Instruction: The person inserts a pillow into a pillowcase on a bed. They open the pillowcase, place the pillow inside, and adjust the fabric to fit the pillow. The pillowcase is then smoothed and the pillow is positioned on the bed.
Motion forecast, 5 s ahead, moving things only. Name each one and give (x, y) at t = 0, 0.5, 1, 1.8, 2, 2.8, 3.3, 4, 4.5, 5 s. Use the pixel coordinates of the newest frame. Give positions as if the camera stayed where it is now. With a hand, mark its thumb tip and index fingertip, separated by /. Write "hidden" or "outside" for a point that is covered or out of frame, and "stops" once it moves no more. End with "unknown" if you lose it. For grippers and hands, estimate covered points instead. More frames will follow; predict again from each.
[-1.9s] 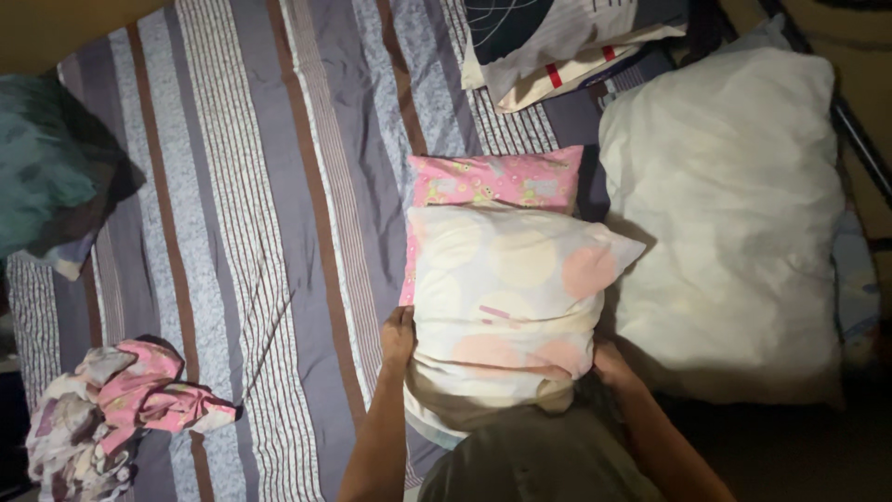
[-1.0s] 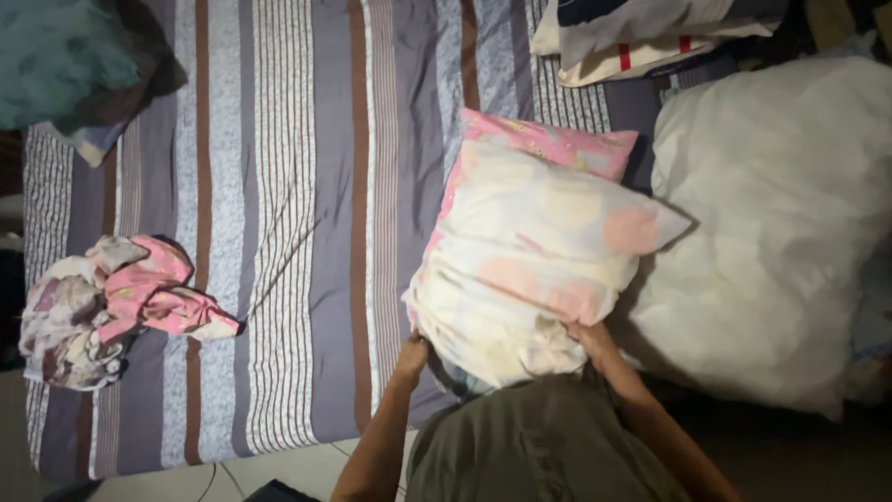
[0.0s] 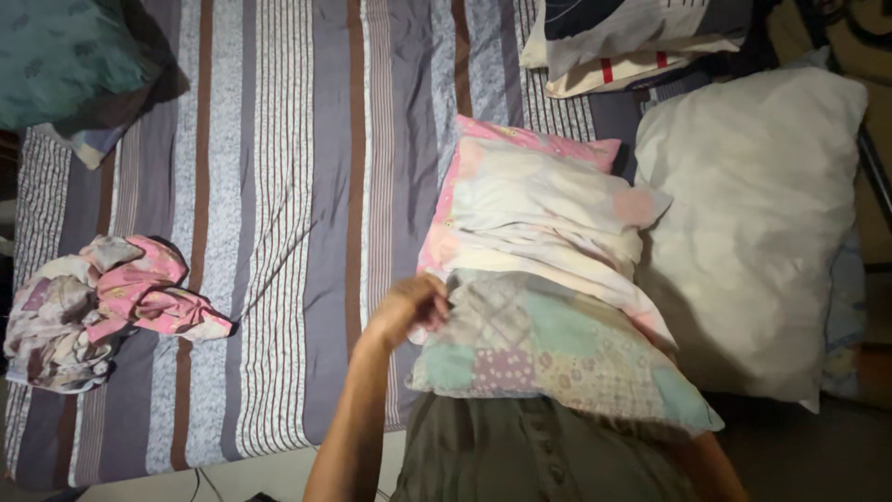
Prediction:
white pillowcase with pastel dots: (541, 220) (543, 226) (540, 224) (547, 218) (548, 218) (537, 234) (539, 234) (537, 227) (546, 228) (551, 237)
patchwork pillow: (551, 349) (546, 348) (538, 347) (547, 349) (549, 348) (533, 370) (513, 361) (508, 366) (543, 371) (548, 373)
left hand: (434, 286)/(443, 294) (448, 271)/(450, 265) (429, 293)/(435, 298) (467, 283)/(465, 265) (472, 277)/(470, 267) (478, 331)/(484, 310) (446, 330)/(441, 298) (460, 326)/(467, 313) (507, 347)/(510, 304) (579, 382)/(598, 320)
right hand: (633, 252)/(628, 248) (646, 297)/(637, 300) (638, 334)/(633, 329) (608, 313)/(606, 304) (617, 310)/(618, 291) (525, 335)/(535, 302) (508, 349)/(521, 303) (508, 347)/(476, 307) (542, 340)/(527, 313) (631, 360)/(638, 346)

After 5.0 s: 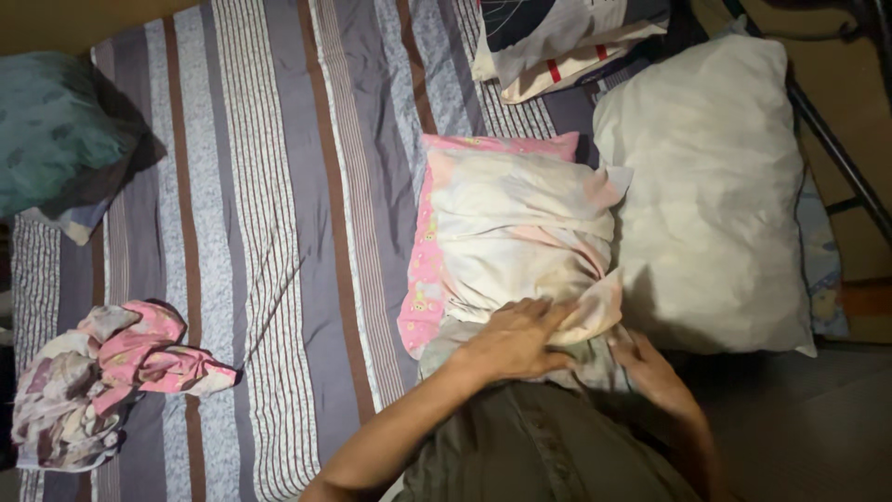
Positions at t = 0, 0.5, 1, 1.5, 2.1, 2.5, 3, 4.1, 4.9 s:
white pillowcase with pastel dots: (524, 234) (510, 221) (484, 46) (495, 153) (497, 158) (501, 159) (505, 167) (483, 185) (481, 206)
patchwork pillow: (537, 365) (605, 317) (533, 195) (479, 278) (479, 284) (465, 304) stops
left hand: (564, 368)/(572, 305) (606, 274)/(621, 218) (452, 240)/(439, 212) (441, 323)/(446, 321) (428, 342)/(426, 348) (479, 234)/(485, 229) (446, 221)/(449, 217) (419, 260)/(415, 249) (414, 315)/(413, 305)
right hand: (617, 342)/(622, 327) (640, 236)/(671, 179) (432, 244)/(372, 202) (523, 255)/(511, 235) (549, 230)/(544, 216) (549, 226)/(551, 224) (524, 261)/(524, 244) (523, 297)/(519, 283) (526, 298)/(527, 291)

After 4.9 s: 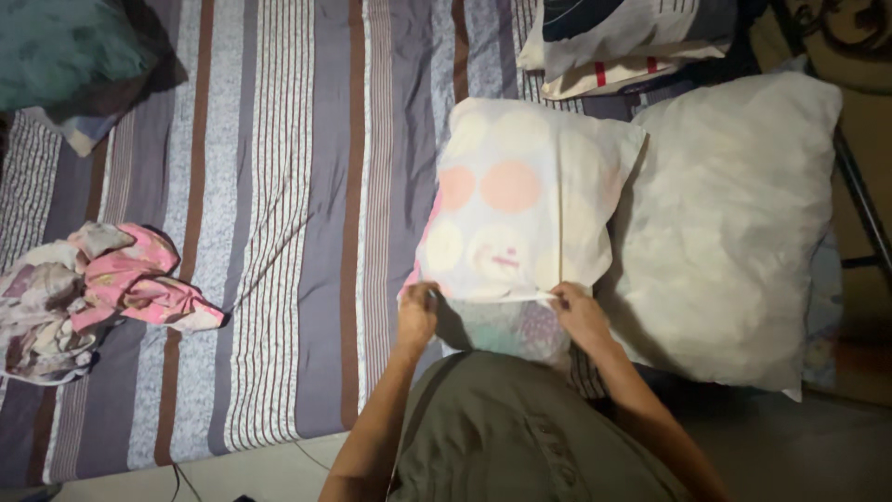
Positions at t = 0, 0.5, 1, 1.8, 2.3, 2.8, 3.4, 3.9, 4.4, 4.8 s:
white pillowcase with pastel dots: (527, 202) (527, 206) (532, 187) (516, 203) (518, 197) (507, 190) (518, 220) (521, 222) (530, 219) (543, 214)
patchwork pillow: (502, 328) (479, 329) (479, 314) (489, 345) (458, 321) (472, 310) (542, 338) (498, 336) (527, 350) (548, 339)
left hand: (434, 299)/(434, 289) (444, 306)/(427, 297) (483, 279)/(482, 280) (500, 284)/(503, 282) (453, 254)/(464, 254) (453, 276)/(444, 265) (478, 340)/(476, 346) (443, 326)/(442, 330) (453, 326)/(449, 314) (477, 331)/(457, 307)
right hand: (552, 303)/(554, 296) (486, 309)/(472, 288) (506, 248)/(508, 238) (521, 264)/(518, 266) (497, 295)/(489, 244) (517, 266)/(515, 230) (491, 310)/(478, 269) (480, 314)/(466, 263) (527, 289)/(518, 266) (608, 309)/(612, 307)

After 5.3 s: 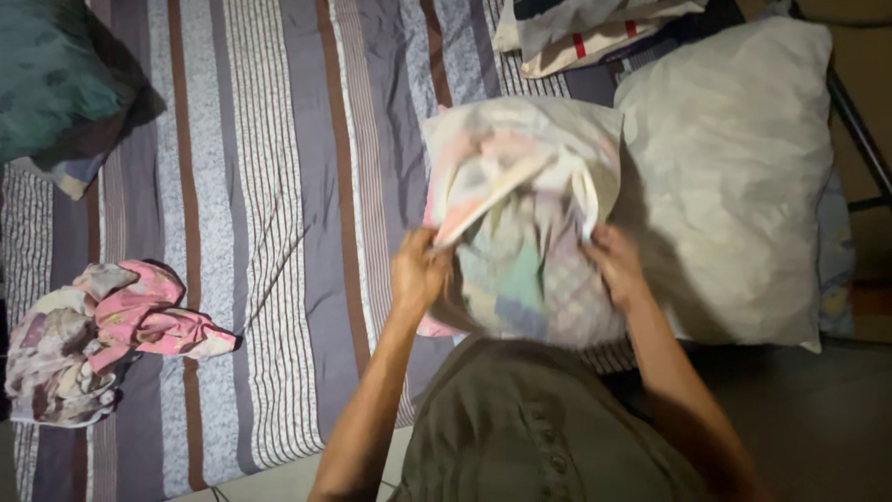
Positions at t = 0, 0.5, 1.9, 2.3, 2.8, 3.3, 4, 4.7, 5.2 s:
white pillowcase with pastel dots: (524, 160) (457, 17) (493, 133) (492, 139) (503, 142) (502, 134) (496, 163) stops
patchwork pillow: (530, 268) (561, 82) (478, 224) (474, 227) (506, 238) (517, 256) (517, 288) (502, 306) (514, 293)
left hand: (443, 250)/(436, 234) (440, 81)/(442, 44) (522, 274)/(545, 243) (541, 262)/(549, 231) (487, 199)/(497, 167) (502, 203)/(524, 186) (502, 263)/(512, 257) (482, 291)/(493, 280) (490, 278)/(498, 273)
right hand: (585, 249)/(586, 231) (635, 34)/(642, 17) (562, 260)/(562, 260) (564, 286)/(564, 289) (565, 274)/(576, 245) (557, 280)/(559, 255) (563, 295)/(571, 283) (524, 304)/(526, 287) (560, 298)/(569, 266)

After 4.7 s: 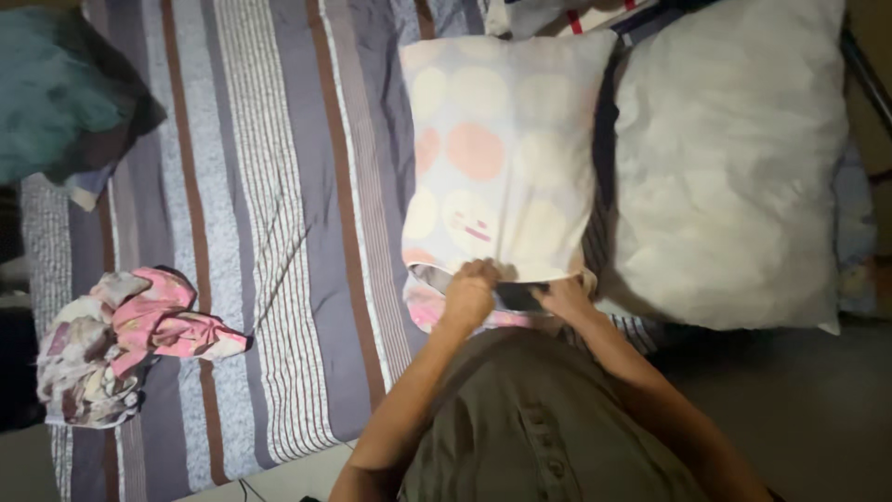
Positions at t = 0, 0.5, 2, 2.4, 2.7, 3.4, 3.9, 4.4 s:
patchwork pillow: (513, 294) (524, 282) (465, 260) (469, 257) (469, 257) (469, 257) (469, 257) (475, 272)
left hand: (489, 282)/(499, 270) (497, 268)/(505, 261) (533, 290)/(524, 262) (412, 284)/(404, 264) (426, 266)/(412, 251) (412, 282)/(404, 264) (516, 313)/(532, 295) (536, 318)/(550, 280)
right hand: (538, 290)/(539, 272) (575, 283)/(582, 248) (555, 294)/(564, 284) (553, 288)/(563, 277) (550, 286)/(562, 273) (572, 280)/(583, 280) (582, 276)/(581, 270) (585, 286)/(580, 282)

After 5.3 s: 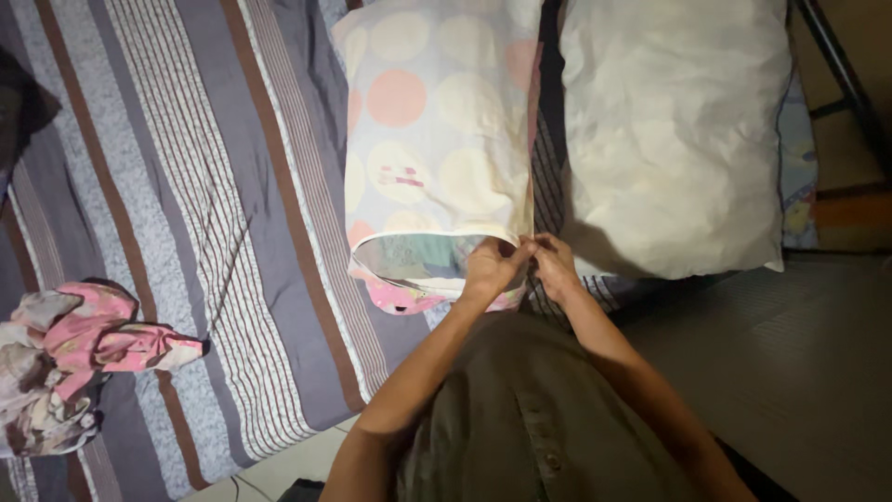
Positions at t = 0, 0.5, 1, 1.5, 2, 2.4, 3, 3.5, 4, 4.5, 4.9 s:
patchwork pillow: (421, 255) (421, 255) (421, 255) (421, 255) (421, 255) (421, 255) (421, 255) (421, 255) (421, 255) (422, 245) (385, 250)
left hand: (526, 244)/(508, 249) (495, 242)/(499, 248) (494, 242)/(497, 249) (515, 246)/(502, 244) (522, 247)/(520, 237) (520, 249)/(511, 248) (517, 252)/(511, 242) (488, 255)/(480, 255) (412, 293)/(406, 270) (406, 266)/(410, 248) (427, 253)/(428, 245)
right hand: (527, 242)/(526, 241) (532, 240)/(522, 241) (520, 237)/(513, 240) (520, 233)/(517, 236) (531, 237)/(529, 234) (549, 235)/(551, 236) (523, 238)/(536, 218) (534, 239)/(551, 216) (477, 265)/(471, 241) (490, 261)/(483, 249) (500, 253)/(504, 236)

